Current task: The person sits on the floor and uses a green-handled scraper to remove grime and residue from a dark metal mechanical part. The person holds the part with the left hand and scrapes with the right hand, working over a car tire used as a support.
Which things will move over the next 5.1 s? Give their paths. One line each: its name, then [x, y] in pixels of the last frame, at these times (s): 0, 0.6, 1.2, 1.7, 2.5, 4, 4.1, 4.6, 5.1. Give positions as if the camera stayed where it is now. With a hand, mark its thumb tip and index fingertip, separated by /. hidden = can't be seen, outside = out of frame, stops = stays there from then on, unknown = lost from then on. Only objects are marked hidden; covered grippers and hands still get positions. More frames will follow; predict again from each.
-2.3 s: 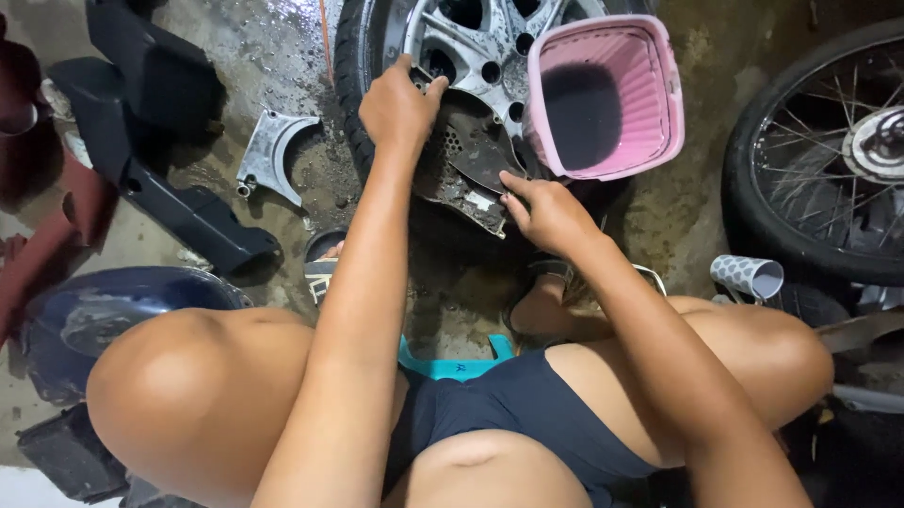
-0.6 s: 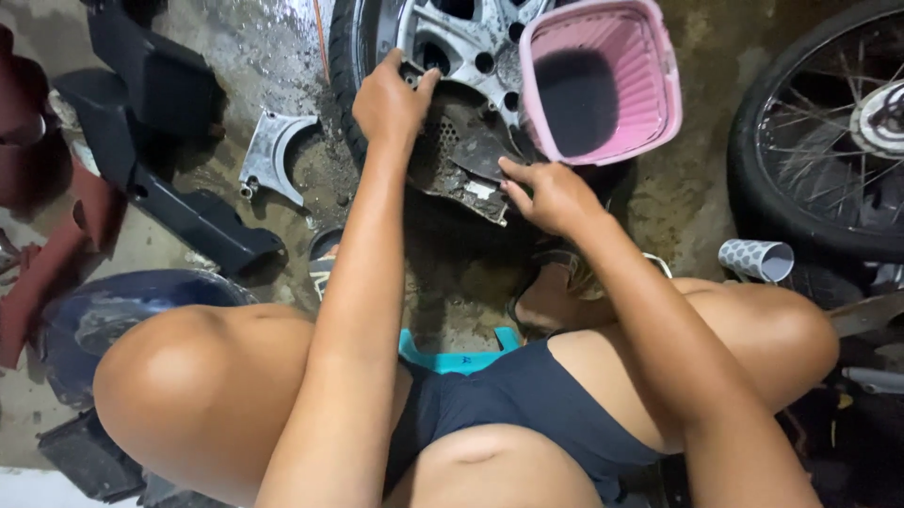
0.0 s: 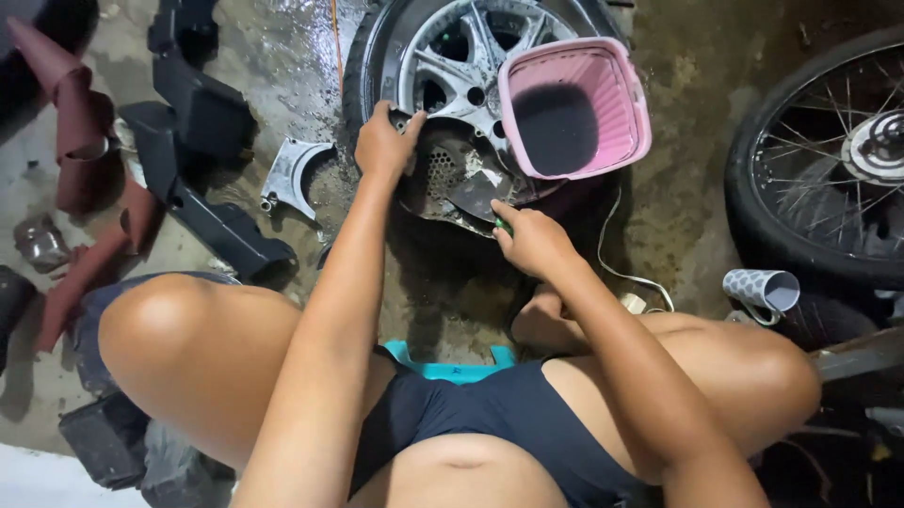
dark metal perforated engine cover: [455, 172] [449, 180] [449, 180] [437, 205] [440, 203] [441, 203] [440, 199] [442, 203] [443, 206]
green-handled scraper: [483, 203] [496, 212] [489, 216] [474, 227] [463, 222] [454, 211] stops
left hand: [424, 115]/[394, 109] [402, 156]/[372, 133] [405, 189]/[376, 156] [402, 208]/[368, 191] [370, 182]/[380, 188] [396, 184]/[395, 190] [395, 178]/[391, 188] stops
right hand: [498, 231]/[493, 202] [512, 235]/[506, 208] [497, 237]/[500, 215] [491, 250]/[484, 226] [480, 251]/[478, 229] [463, 236]/[466, 216] [463, 236]/[465, 216] stops

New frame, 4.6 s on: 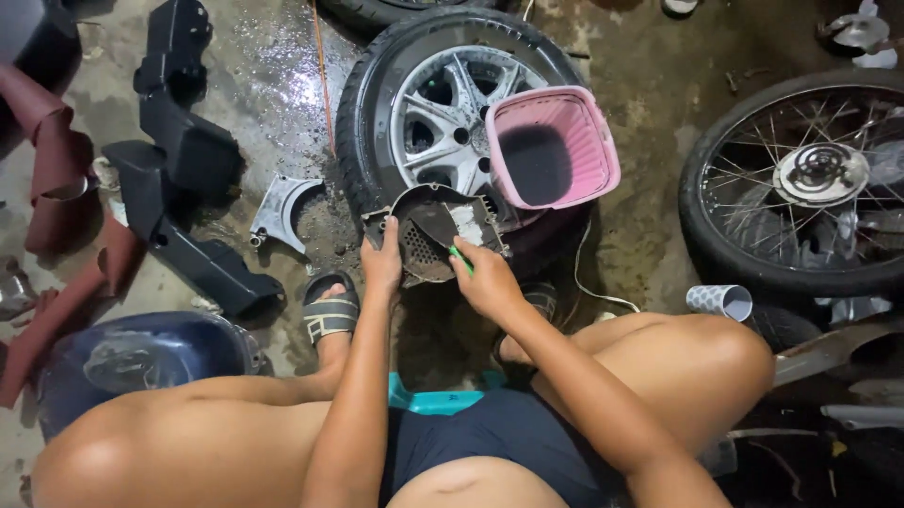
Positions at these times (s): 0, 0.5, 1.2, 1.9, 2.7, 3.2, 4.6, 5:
left hand: [394, 210]/[378, 222] [397, 215]/[382, 225] [396, 216]/[387, 223] [396, 212]/[391, 219] [395, 215]/[393, 223] [393, 214]/[393, 221] [403, 228]/[388, 226] [405, 231]/[392, 226]

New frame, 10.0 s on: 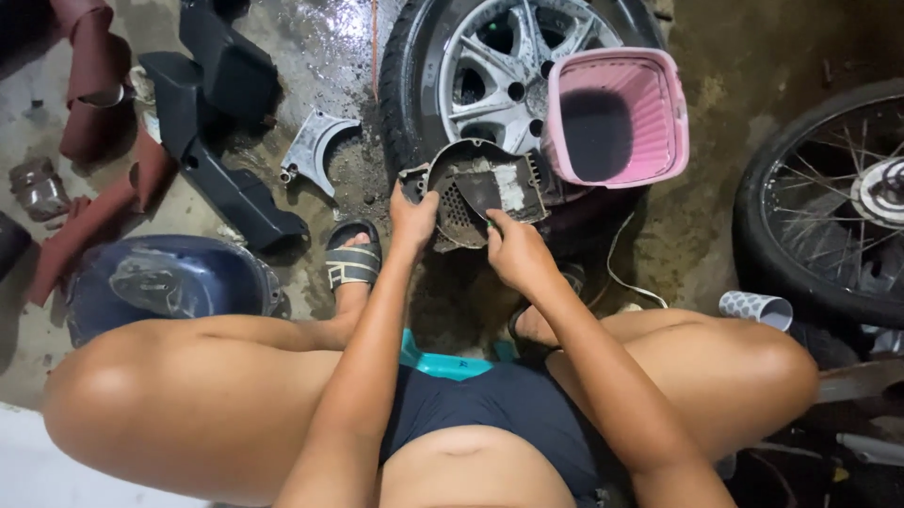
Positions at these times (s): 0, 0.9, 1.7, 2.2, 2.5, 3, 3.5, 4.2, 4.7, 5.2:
green-handled scraper: [483, 202] [499, 201] [501, 194] stops
left hand: [437, 193]/[424, 176] [429, 159]/[422, 163] [426, 145]/[424, 164] [433, 147]/[427, 167] [423, 151]/[418, 171] [416, 153]/[410, 172] [417, 148]/[412, 166] [415, 150]/[412, 173] [428, 145]/[424, 172] [428, 143]/[422, 165]
right hand: [492, 230]/[487, 215] [518, 221]/[509, 204] [527, 218]/[511, 198] stops

